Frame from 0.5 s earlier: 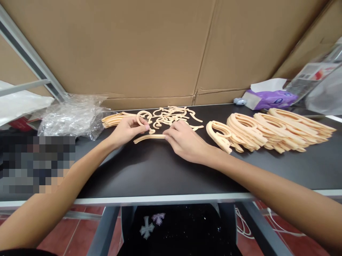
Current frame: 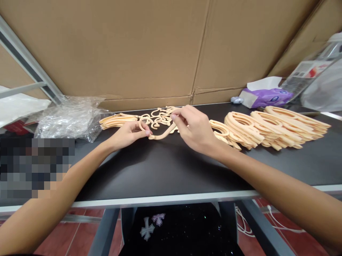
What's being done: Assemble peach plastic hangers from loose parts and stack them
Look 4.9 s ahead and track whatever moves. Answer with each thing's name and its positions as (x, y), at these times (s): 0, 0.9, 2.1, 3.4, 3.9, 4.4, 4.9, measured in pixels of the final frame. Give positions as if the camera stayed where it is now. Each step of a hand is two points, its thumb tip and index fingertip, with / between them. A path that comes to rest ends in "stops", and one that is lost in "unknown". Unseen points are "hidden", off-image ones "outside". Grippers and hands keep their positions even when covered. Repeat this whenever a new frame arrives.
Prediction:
peach plastic hanger arm: (167, 132) (169, 131) (173, 130) (173, 130) (173, 130) (174, 124) (158, 116)
peach plastic hanger hook: (143, 125) (149, 131) (148, 133) (149, 133) (149, 132) (144, 125) (124, 109)
left hand: (154, 134)/(149, 136) (158, 139)/(153, 141) (157, 145)/(156, 145) (157, 143)/(156, 144) (157, 144)/(156, 145) (155, 139)/(153, 139) (143, 118)/(142, 115)
right hand: (174, 116)/(171, 120) (164, 136)/(166, 141) (169, 135)/(166, 138) (169, 136)/(167, 140) (168, 139)/(167, 141) (163, 132)/(165, 133) (161, 135)/(163, 141)

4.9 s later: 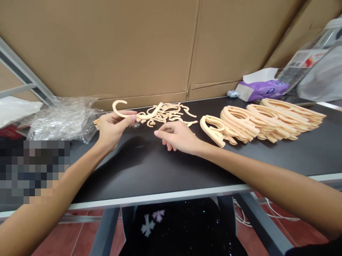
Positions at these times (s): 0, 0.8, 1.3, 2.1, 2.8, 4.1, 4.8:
peach plastic hanger arm: (152, 114) (132, 136) (119, 149) (119, 149) (119, 149) (132, 149) hidden
peach plastic hanger hook: (117, 109) (135, 125) (143, 132) (143, 132) (143, 132) (144, 132) (149, 134)
peach plastic hanger arm: hidden hidden hidden (122, 126) (127, 125) (164, 120) (172, 128)
left hand: (136, 117)/(136, 114) (148, 132)/(140, 136) (128, 125)/(128, 130) (123, 130)/(128, 132) (133, 126)/(138, 123) (152, 137)/(150, 140) (143, 147)/(139, 146)
right hand: (156, 133)/(158, 140) (162, 133)/(157, 135) (162, 137)/(159, 140) (162, 139)/(160, 142) (161, 139)/(159, 142) (164, 111)/(169, 127) (161, 135)/(160, 136)

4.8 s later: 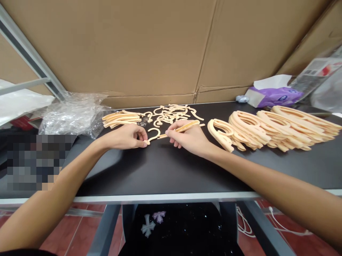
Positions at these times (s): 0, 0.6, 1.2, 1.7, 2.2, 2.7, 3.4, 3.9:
peach plastic hanger arm: hidden hidden (139, 133) (123, 130) (122, 134) hidden hidden hidden
peach plastic hanger hook: (156, 133) (144, 122) (152, 142) (153, 145) (155, 147) (153, 142) (146, 99) (149, 101)
peach plastic hanger arm: (180, 129) (182, 128) (180, 130) (179, 134) (178, 136) (178, 135) (178, 121) (171, 129)
left hand: (149, 145)/(146, 145) (155, 137)/(149, 134) (156, 138)/(155, 140) (152, 136)/(155, 140) (153, 137)/(153, 142) (155, 137)/(154, 140) (156, 124)/(153, 132) (156, 125)/(154, 130)
right hand: (168, 135)/(168, 136) (167, 131)/(167, 133) (168, 130)/(166, 132) (167, 132)/(163, 134) (166, 135)/(162, 138) (168, 134)/(165, 139) (171, 115)/(171, 120) (167, 132)/(166, 129)

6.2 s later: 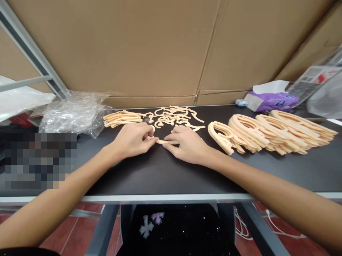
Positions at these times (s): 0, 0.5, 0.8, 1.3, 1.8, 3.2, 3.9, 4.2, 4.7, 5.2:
peach plastic hanger arm: (130, 148) (129, 148) (127, 149) (122, 151) (121, 150) (119, 140) (118, 141) (116, 144) stops
peach plastic hanger hook: (152, 129) (148, 130) (147, 130) (145, 130) (143, 130) (127, 127) (128, 126) (127, 127) (129, 127) (130, 127)
peach plastic hanger arm: (172, 142) (170, 142) (171, 142) (169, 148) (166, 147) (162, 146) (162, 147) stops
small peach hanger end clip: hidden hidden hidden (184, 120) (171, 136) (183, 146) (183, 146) (184, 148) (181, 146) (178, 146)
left hand: (157, 139)/(150, 140) (173, 163)/(164, 166) (172, 155)/(175, 148) (168, 148)/(168, 148) (170, 148)/(172, 148) (167, 146)/(167, 150) stops
right hand: (164, 143)/(165, 145) (195, 127)/(189, 127) (188, 128)/(190, 134) (186, 120)/(184, 127) (179, 131)/(174, 134) (180, 145)/(188, 147) (179, 145)/(191, 146) (180, 147)/(190, 149) (183, 143)/(192, 146) (185, 145)/(192, 147)

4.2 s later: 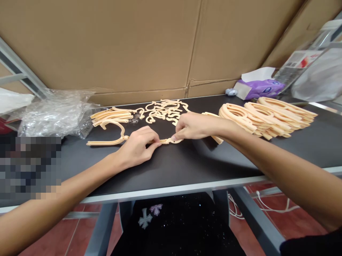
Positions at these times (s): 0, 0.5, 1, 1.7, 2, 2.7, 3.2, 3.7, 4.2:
peach plastic hanger arm: (106, 143) (105, 144) (104, 145) (102, 145) (105, 142) (98, 147) (95, 149) (96, 149) (100, 150)
peach plastic hanger hook: (116, 125) (118, 125) (119, 124) (120, 125) (123, 123) (118, 125) (113, 124) (112, 124) (120, 123)
small peach hanger end clip: (176, 142) (173, 140) (170, 141) (171, 140) (173, 144) (168, 131) (174, 130) (174, 132) (175, 136)
left hand: (159, 142)/(159, 146) (158, 141)/(159, 146) (159, 141)/(158, 145) (159, 141)/(163, 139) (158, 142)/(162, 145) (155, 138)/(161, 138) (156, 137)/(162, 133) (155, 136)/(161, 134) (157, 138)/(160, 139)
right hand: (172, 141)/(182, 142) (175, 137)/(184, 139) (177, 138)/(184, 140) (173, 139)/(185, 144) (169, 142)/(182, 147) (164, 133)/(166, 134) (188, 122)/(188, 125) (175, 120)/(189, 127) (180, 129)/(181, 131)

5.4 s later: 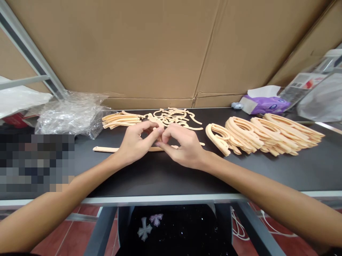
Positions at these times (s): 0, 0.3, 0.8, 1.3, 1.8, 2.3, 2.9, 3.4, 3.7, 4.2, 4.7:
peach plastic hanger arm: (111, 150) (109, 150) (127, 138) (143, 128) (143, 120) (159, 135) (170, 129) stops
peach plastic hanger hook: hidden hidden hidden (144, 90) (138, 84) (157, 93) (181, 93) (188, 96) (189, 96) (190, 96) (193, 101)
peach plastic hanger arm: (157, 149) (153, 149) (156, 138) (173, 113) (172, 106) (197, 115) (209, 104) (207, 107) (206, 107) (204, 106) (202, 101)
small peach hanger end clip: (199, 144) (198, 144) (201, 130) (233, 97) (232, 85) (259, 93) (242, 86) (233, 93) (230, 93) (227, 92) (222, 85)
small peach hanger end clip: (159, 130) (147, 119) (135, 109) (125, 104) (137, 113) (155, 121) (150, 124) (155, 140) stops
left hand: (162, 130)/(162, 134) (152, 118)/(152, 125) (140, 111)/(140, 117) (126, 106)/(128, 113) (141, 114)/(136, 120) (159, 126)/(155, 133) (154, 126)/(152, 132) (158, 141)/(154, 143) (157, 140)/(155, 142) (157, 142)/(155, 143) (157, 143)/(155, 145)
right hand: (161, 140)/(167, 147) (157, 145)/(160, 146) (160, 139)/(161, 141) (184, 114)/(175, 115) (177, 117)/(172, 115) (155, 130)/(156, 132) (173, 124)/(176, 126) stops

